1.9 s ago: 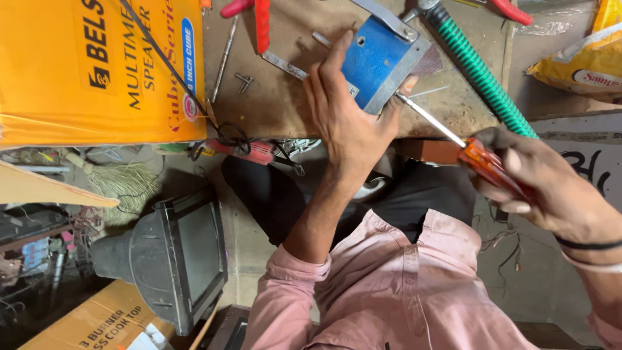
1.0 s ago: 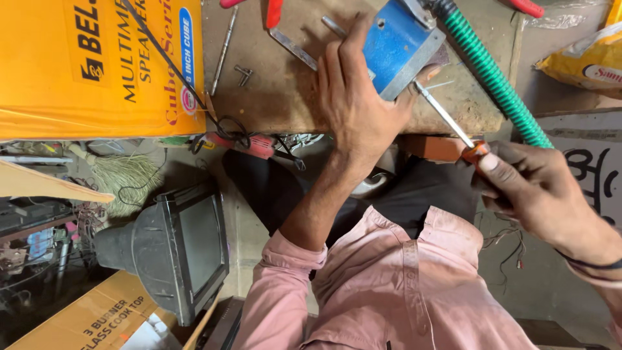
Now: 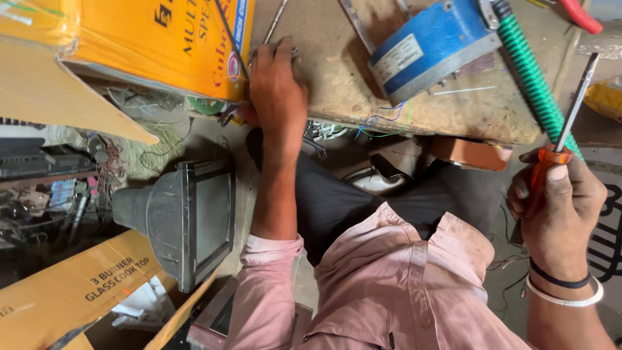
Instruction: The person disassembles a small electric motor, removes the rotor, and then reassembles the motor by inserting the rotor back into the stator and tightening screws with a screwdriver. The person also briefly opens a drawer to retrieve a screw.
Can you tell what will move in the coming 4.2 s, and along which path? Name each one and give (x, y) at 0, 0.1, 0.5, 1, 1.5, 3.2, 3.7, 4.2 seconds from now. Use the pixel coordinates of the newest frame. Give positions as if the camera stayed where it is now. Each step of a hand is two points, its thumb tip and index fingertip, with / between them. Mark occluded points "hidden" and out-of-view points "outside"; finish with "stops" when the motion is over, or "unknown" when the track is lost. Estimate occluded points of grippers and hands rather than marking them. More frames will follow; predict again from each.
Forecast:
blue electric motor with metal brackets: (430, 49) (430, 49) (430, 49) (430, 49) (427, 30) hidden hidden (443, 42)
orange-handled screwdriver: (558, 148) (564, 152) (558, 204) (496, 146) (439, 107) (468, 84) (473, 75) (480, 100)
small metal screw: hidden hidden hidden (467, 134) (446, 85) (442, 94) (450, 96) (459, 99)
left hand: (290, 64)/(286, 41) (286, 62)/(287, 43) (373, 137)/(369, 136) (394, 130)/(380, 112) (424, 34)/(408, 3) unknown
right hand: (558, 168)/(528, 172) (565, 172)/(534, 174) (489, 187)/(506, 187) (454, 151)/(466, 149) (446, 113)/(457, 100) (461, 86)/(472, 87) (465, 83)/(473, 78) (471, 103)/(502, 87)

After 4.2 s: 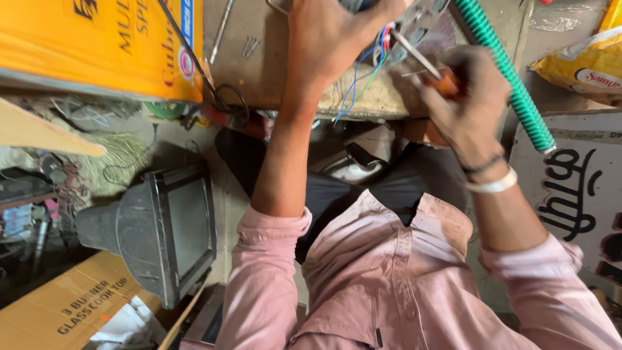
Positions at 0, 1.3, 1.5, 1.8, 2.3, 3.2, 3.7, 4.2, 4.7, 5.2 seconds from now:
blue electric motor with metal brackets: (394, 17) (405, 25) (404, 26) (404, 26) (404, 26) (424, 11) (435, 16) stops
orange-handled screwdriver: (436, 75) (451, 119) (451, 121) (449, 120) (449, 120) (446, 123) (439, 120) (440, 123) (432, 127) (433, 126)
small metal screw: (412, 74) (444, 148) (444, 147) (442, 146) (442, 145) hidden hidden hidden hidden hidden
left hand: (406, 1)/outside (426, 50)/(384, 0) (424, 51)/(385, 7) (424, 49)/(386, 4) (424, 52)/(386, 5) (411, 78)/(350, 22) (447, 141)/(468, 120) (444, 143)/(461, 120) (423, 120)/(429, 108) (423, 133)/(415, 132)
right hand: (429, 79)/(455, 60) (454, 142)/(471, 124) (452, 142)/(471, 121) (452, 142)/(470, 123) (452, 142)/(470, 126) (453, 153)/(475, 141) (478, 134)/(473, 133) (464, 173)/(477, 155) (467, 173)/(455, 161) (487, 164)/(443, 186)

